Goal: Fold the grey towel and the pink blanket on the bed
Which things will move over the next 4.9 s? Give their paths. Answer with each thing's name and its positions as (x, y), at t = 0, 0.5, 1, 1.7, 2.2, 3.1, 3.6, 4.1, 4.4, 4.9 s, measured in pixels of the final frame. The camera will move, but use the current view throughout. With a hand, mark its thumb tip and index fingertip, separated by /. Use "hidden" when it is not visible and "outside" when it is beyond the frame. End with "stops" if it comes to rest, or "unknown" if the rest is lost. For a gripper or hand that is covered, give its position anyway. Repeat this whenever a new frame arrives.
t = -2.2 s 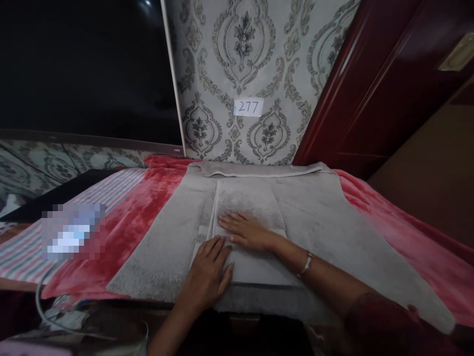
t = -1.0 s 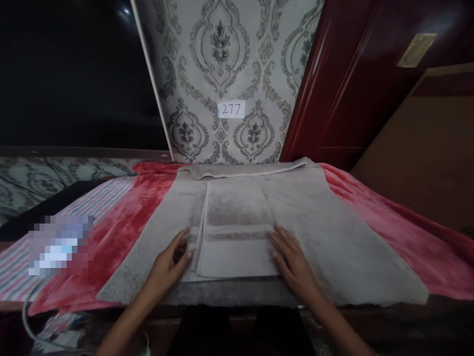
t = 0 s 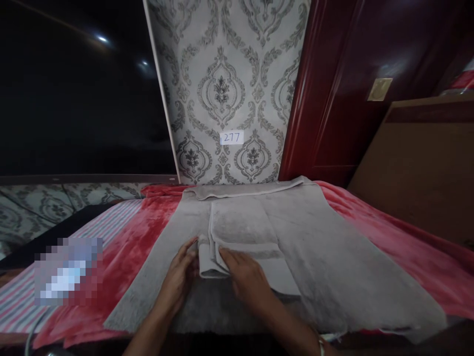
small folded grey towel: (243, 242) (259, 287) (302, 250) (241, 259) stops
left hand: (199, 251)/(199, 238) (199, 253)/(214, 237) (199, 225)/(197, 220) (203, 222)/(199, 219) (210, 222)/(207, 211) (224, 245)/(217, 228) (234, 248)/(239, 232) (209, 218)/(210, 213) (224, 246)/(223, 225) (203, 288)/(202, 259)
right hand: (240, 276)/(218, 249) (315, 305)/(281, 280) (381, 241)/(367, 228) (278, 233)/(276, 229) (264, 227)/(261, 212) (241, 230)/(242, 216) (233, 279)/(234, 250) (234, 278)/(233, 249) (240, 271)/(236, 245) (240, 272)/(237, 249)

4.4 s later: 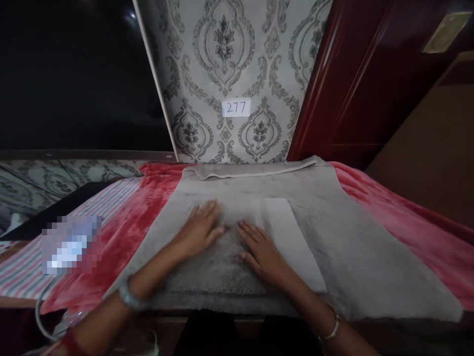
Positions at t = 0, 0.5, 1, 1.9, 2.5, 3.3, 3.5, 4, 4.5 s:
left hand: (221, 228)/(222, 206) (199, 267)/(199, 240) (224, 290)/(227, 255) (175, 258)/(177, 244) (184, 246)/(175, 234) (192, 233)/(194, 233) (194, 234)/(197, 230) (203, 218)/(205, 203) (203, 221)/(206, 203)
right hand: (238, 254)/(235, 228) (238, 254)/(235, 231) (232, 295)/(227, 256) (302, 247)/(302, 227) (242, 208)/(238, 194) (232, 209)/(229, 202) (232, 210)/(229, 202) (227, 207)/(222, 202) (232, 200)/(227, 197)

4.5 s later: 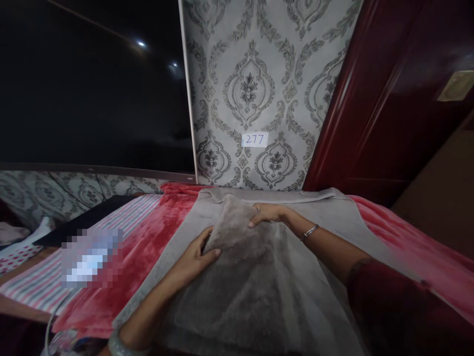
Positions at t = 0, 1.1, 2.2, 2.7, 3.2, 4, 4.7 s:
small folded grey towel: (252, 272) (299, 256) (282, 263) (328, 236) hidden hidden hidden
left hand: (225, 250)/(226, 230) (248, 189)/(244, 185) (245, 237)/(236, 221) unknown
right hand: (251, 229)/(245, 224) (335, 182)/(321, 186) (322, 253)/(312, 231) (338, 232)/(329, 225) unknown

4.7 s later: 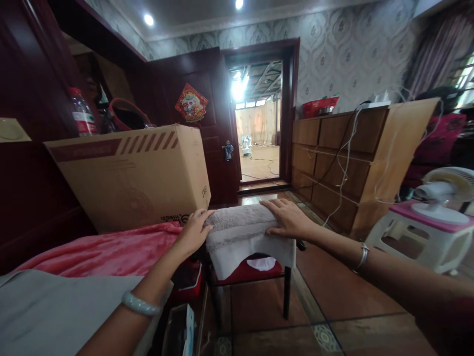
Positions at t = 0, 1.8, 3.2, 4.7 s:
small folded grey towel: (247, 229) (246, 261) hidden hidden
right hand: (266, 230)/(258, 202) outside outside outside

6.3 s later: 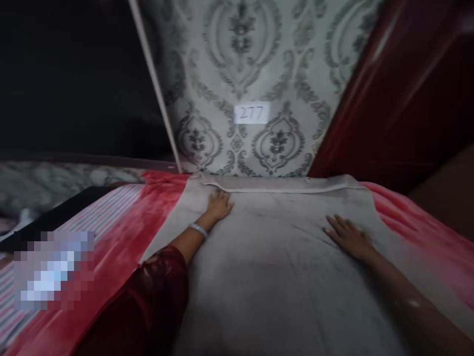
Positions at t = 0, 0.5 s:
left hand: (232, 204)/(230, 195) (177, 233)/(174, 220)
right hand: (324, 227)/(326, 216) (391, 284)/(394, 266)

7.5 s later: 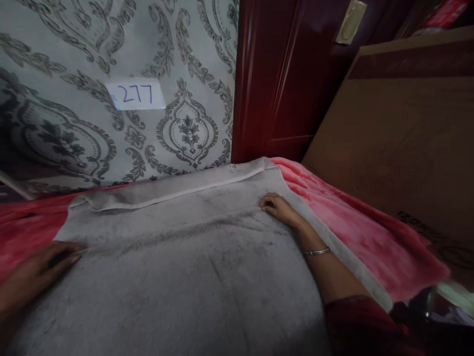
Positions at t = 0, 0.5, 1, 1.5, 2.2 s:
large grey towel: (196, 272) (193, 276) (193, 275) (189, 279) (210, 281)
right hand: (263, 209)/(261, 209) (266, 205)/(265, 206) (265, 209)/(264, 209) (268, 206)/(269, 206) (281, 213)/(282, 211)

